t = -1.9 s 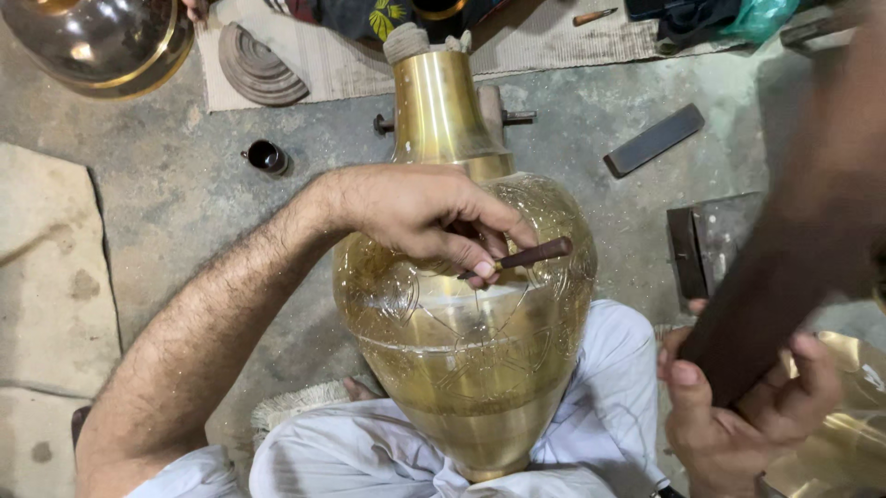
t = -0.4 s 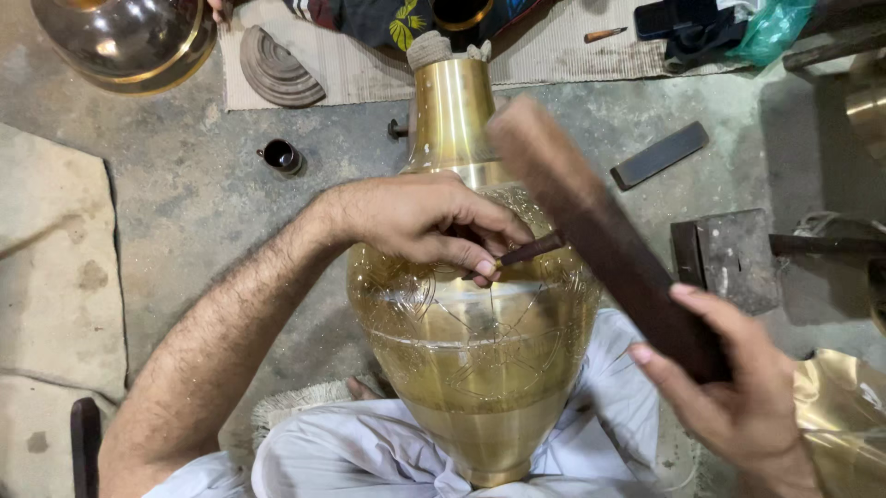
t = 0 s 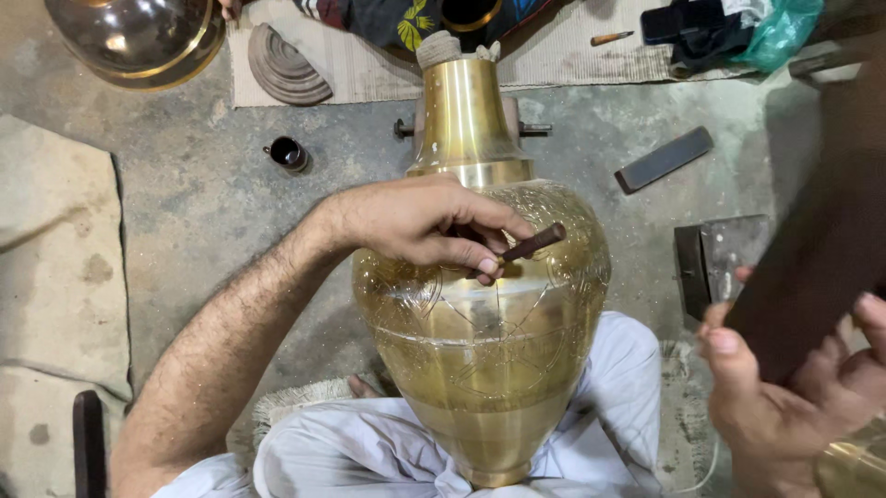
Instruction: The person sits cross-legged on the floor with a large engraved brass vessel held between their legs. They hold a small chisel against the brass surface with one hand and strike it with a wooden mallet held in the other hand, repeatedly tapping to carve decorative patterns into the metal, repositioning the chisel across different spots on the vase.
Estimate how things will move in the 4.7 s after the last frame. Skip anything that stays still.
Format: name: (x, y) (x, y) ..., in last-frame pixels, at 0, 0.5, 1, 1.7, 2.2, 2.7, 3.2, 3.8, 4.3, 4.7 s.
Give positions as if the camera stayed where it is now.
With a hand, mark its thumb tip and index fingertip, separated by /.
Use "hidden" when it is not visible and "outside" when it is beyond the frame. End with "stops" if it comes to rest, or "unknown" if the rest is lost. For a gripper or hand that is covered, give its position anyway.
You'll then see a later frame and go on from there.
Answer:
small dark metal chisel: (521, 249) (510, 249) (499, 247) (488, 245) (470, 220) (483, 240) (498, 237) (485, 254) (506, 249) (494, 247)
flat dark wooden mallet: (820, 235) (775, 202) (653, 194) (645, 171) (598, 370) (644, 242) (780, 137) (593, 227) (606, 201) (654, 158)
left hand: (493, 270)/(539, 240) (483, 275)/(526, 239) (477, 279)/(510, 243) (465, 278)/(497, 235) (449, 255)/(483, 208) (473, 274)/(499, 228) (481, 268)/(517, 224) (473, 278)/(512, 251) (476, 275)/(514, 242) (469, 277)/(504, 238)
right hand: (698, 326)/(791, 291) (687, 325)/(783, 285) (658, 326)/(731, 276) (652, 313)/(751, 235) (605, 477)/(617, 390) (591, 392)/(625, 315) (752, 148)/(784, 106) (638, 249)/(629, 195) (634, 229)/(634, 199) (614, 220)/(624, 190)

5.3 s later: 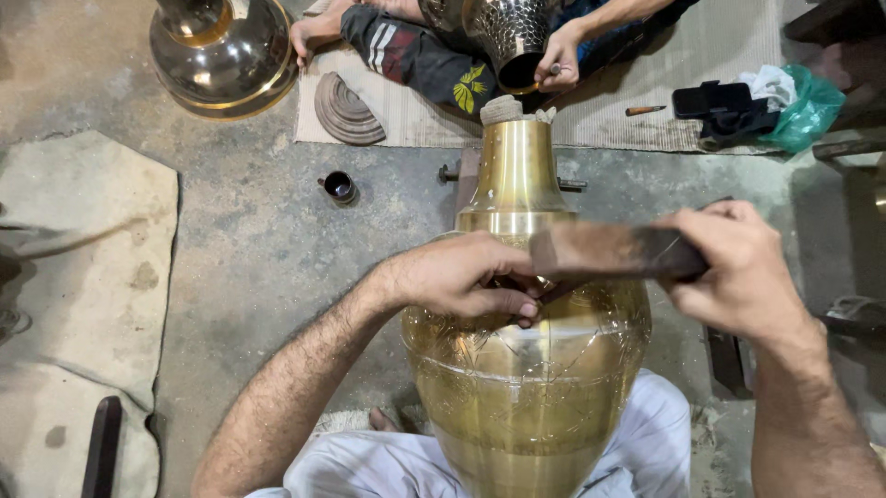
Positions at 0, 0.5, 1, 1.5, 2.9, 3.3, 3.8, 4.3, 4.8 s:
small dark metal chisel: (556, 292) (551, 295) (545, 285) (529, 276) (473, 289) (476, 289) (500, 296) (486, 302) (504, 282)
flat dark wooden mallet: (619, 252) (639, 256) (610, 240) (603, 219) (511, 198) (663, 120) (659, 98) (474, 235) (452, 190)
left hand: (532, 319)/(545, 300) (529, 319)/(564, 278) (525, 316)/(550, 282) (517, 308)/(530, 270) (481, 315)/(472, 276) (491, 312)/(478, 282) (520, 308)/(502, 288) (505, 317)/(488, 309) (520, 300)/(504, 283)
right hand: (664, 272)/(664, 235) (654, 267)/(656, 242) (652, 257)/(658, 237) (651, 253)/(644, 217) (633, 205)/(597, 177) (636, 193)/(625, 144) (659, 143)/(665, 105) (585, 149)/(552, 140) (603, 177)/(582, 150)

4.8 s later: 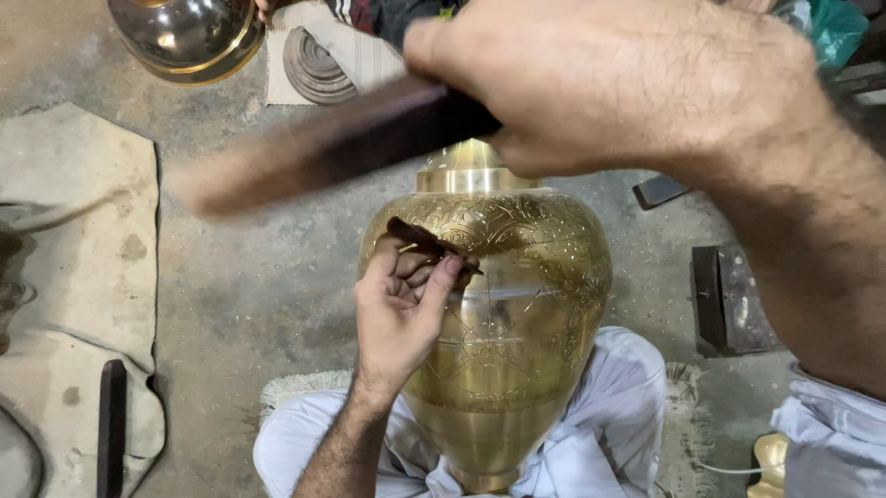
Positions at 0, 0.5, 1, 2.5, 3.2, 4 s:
small dark metal chisel: (433, 245) (450, 232) (471, 225) (475, 225) (555, 229) (590, 277)
flat dark wooden mallet: (336, 149) (409, 130) (476, 142) (482, 111) (668, 182) (625, 277)
left hand: (449, 263)/(434, 246) (459, 257)/(456, 226) (475, 250)/(479, 213) (481, 253)/(485, 210) (536, 261)/(559, 226) (563, 285)/(611, 286)
right hand: (500, 128)/(480, 99) (542, 122)/(503, 76) (585, 152)/(563, 107) (578, 158)/(570, 104) (638, 258)/(662, 217) (633, 316)/(652, 284)

